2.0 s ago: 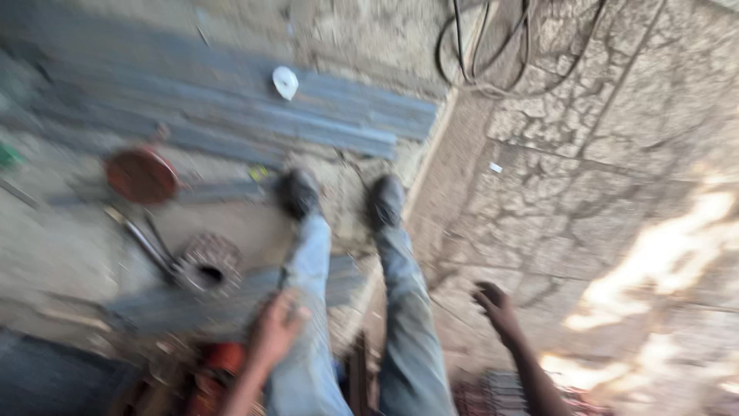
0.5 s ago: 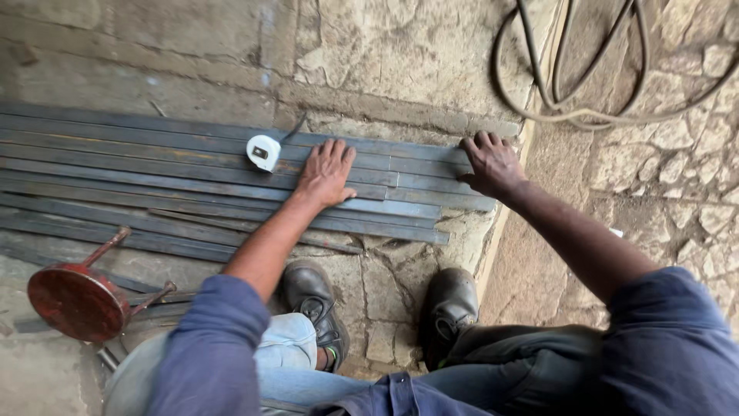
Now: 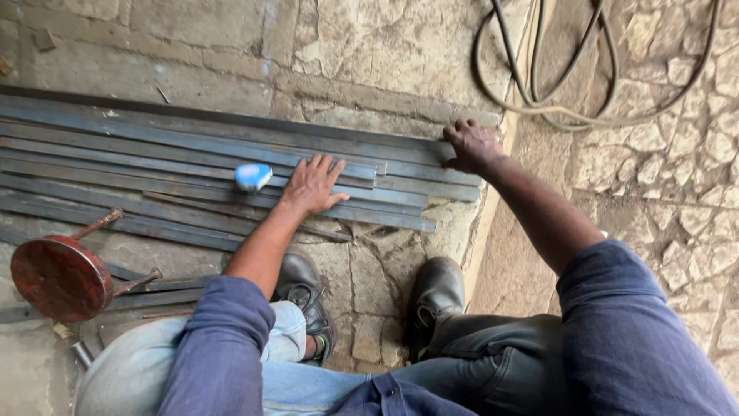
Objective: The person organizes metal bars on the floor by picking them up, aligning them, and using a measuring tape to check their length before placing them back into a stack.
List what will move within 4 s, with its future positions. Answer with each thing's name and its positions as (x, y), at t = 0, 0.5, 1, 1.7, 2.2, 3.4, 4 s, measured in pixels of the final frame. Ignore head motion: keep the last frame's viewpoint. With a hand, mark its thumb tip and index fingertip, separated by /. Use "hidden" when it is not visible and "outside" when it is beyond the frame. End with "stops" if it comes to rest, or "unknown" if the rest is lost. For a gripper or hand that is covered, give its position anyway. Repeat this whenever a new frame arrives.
white and blue tape measure: (253, 176) (253, 176) hidden hidden hidden hidden (387, 188)
long flat steel bar: (237, 119) (205, 127) (233, 131) (235, 134) (243, 120) (306, 111) (306, 111)
left hand: (349, 196)/(341, 156) (288, 144)/(284, 112) (317, 159)/(308, 132) (280, 144)/(288, 127) (279, 134)/(287, 125) (276, 209)/(289, 188) (361, 199)/(384, 172)
right hand: (446, 170)/(448, 135) (447, 174)/(450, 150) (450, 171)/(448, 151) (466, 164)/(470, 163) (462, 168)/(460, 152) (421, 161)/(413, 142) (389, 164)/(381, 158)

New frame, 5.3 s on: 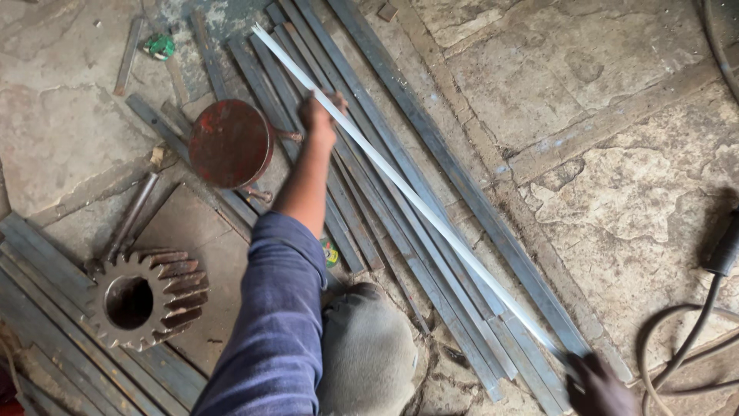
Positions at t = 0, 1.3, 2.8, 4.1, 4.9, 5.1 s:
white and blue tape measure: (580, 370) (492, 310) (604, 378) outside outside outside
shorter flat steel bar: (387, 139) (387, 139) (387, 139) (404, 167) (421, 167) (428, 177)
left hand: (311, 87)/(327, 92) (382, 145)/(380, 142) (443, 254)/(455, 232) (452, 251)/(463, 233) (448, 233)/(454, 213) (440, 242)/(449, 219)
right hand: (569, 373)/(561, 352) (484, 321)/(490, 295) (597, 381)/(595, 363) outside/(626, 410) (609, 412)/(617, 395) outside/(621, 406)

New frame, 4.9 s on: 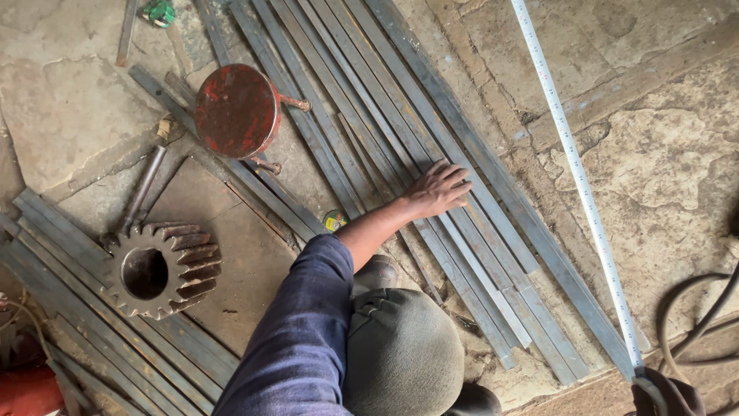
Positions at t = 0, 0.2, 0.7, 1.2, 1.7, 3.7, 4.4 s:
white and blue tape measure: (649, 393) (648, 396) (655, 397) (652, 396) (665, 414) outside outside
shorter flat steel bar: (439, 131) (446, 140) (470, 150) stops
shorter rust-streaked steel bar: (410, 136) (410, 136) (410, 136) (410, 136) (409, 129) (452, 158) (452, 158)
left hand: (464, 203)/(471, 182) (456, 212)/(465, 188) (449, 221)/(465, 190) (448, 220)/(464, 187) (447, 218)/(458, 188) (502, 112)/(508, 88) (406, 158)/(405, 159)
right hand: (629, 380)/(638, 365) (634, 391)/(642, 375) (641, 394)/(646, 377) (638, 389)/(640, 377) (650, 407)/(654, 394) (678, 411)/(685, 405) outside/(626, 412)

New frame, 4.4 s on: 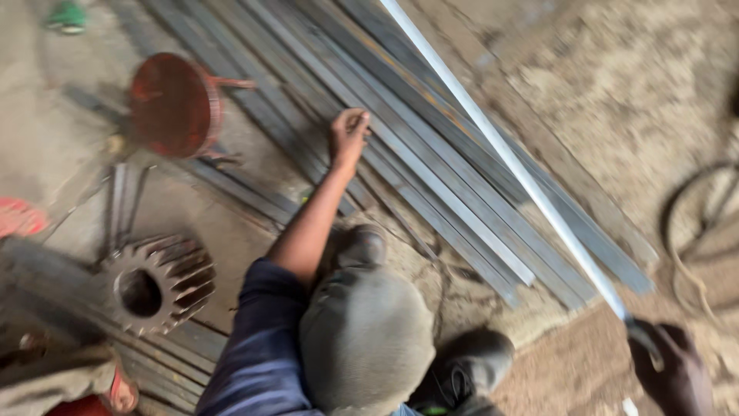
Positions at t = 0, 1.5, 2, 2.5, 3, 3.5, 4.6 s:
white and blue tape measure: (644, 342) (552, 342) (542, 340) (540, 335) (582, 324) (619, 338) (492, 171)
left hand: (365, 114)/(366, 115) (327, 121)/(327, 121) (313, 117)/(313, 117) (309, 113)/(309, 114) (411, 165)/(399, 139) (437, 204)/(434, 186) (299, 215)/(281, 195)
right hand: (635, 340)/(635, 323) (540, 338)/(543, 322) (537, 345)/(534, 327) (535, 337)/(530, 319) (573, 322)/(569, 309) (608, 334)/(615, 323) (481, 181)/(467, 170)

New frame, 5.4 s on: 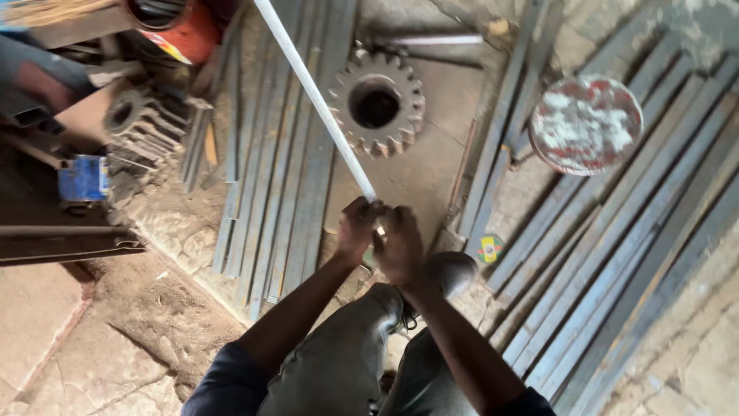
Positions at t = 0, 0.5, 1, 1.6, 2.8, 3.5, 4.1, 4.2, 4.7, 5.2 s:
white and blue tape measure: (376, 223) (270, 266) (239, 305) (260, 313) (289, 322) (292, 327) (247, 308) (243, 301) (237, 288) (229, 292)
left hand: (376, 210)/(379, 212) (278, 258)/(281, 260) (247, 297)/(250, 297) (266, 302)/(266, 304) (295, 314)/(289, 322) (300, 318)/(292, 322) (251, 296)/(253, 305) (246, 293)/(249, 301) (241, 281)/(247, 289) (232, 282)/(237, 291)
right hand: (375, 238)/(382, 209) (303, 261)/(308, 227) (339, 278)/(340, 263) (314, 263)/(323, 250) (332, 243)/(328, 247) (328, 244)/(329, 247) (315, 259)/(325, 250) (316, 259)/(327, 249) (299, 258)/(328, 233) (306, 256)/(322, 242)

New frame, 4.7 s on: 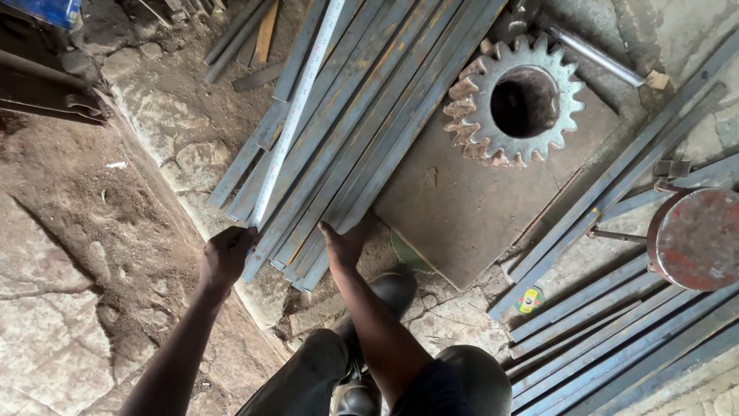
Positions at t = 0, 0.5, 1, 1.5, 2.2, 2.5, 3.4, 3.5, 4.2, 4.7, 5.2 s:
white and blue tape measure: (244, 239) (234, 241) (161, 251) (202, 245) (205, 281) (212, 284) (218, 277) (215, 280) (217, 278) (222, 283) (233, 283)
left hand: (252, 233)/(254, 244) (243, 232)/(244, 243) (171, 240)/(168, 245) (211, 237)/(207, 244) (212, 274)/(208, 280) (219, 271)/(211, 279) (224, 268)/(219, 278) (224, 268)/(217, 281) (222, 273)/(218, 284) (229, 275)/(223, 288) (239, 278)/(236, 281)
right hand: (322, 226)/(365, 210) (332, 228)/(354, 217) (340, 232)/(362, 224) (335, 280)/(347, 252) (334, 278)/(348, 250) (332, 280)/(344, 255) stops

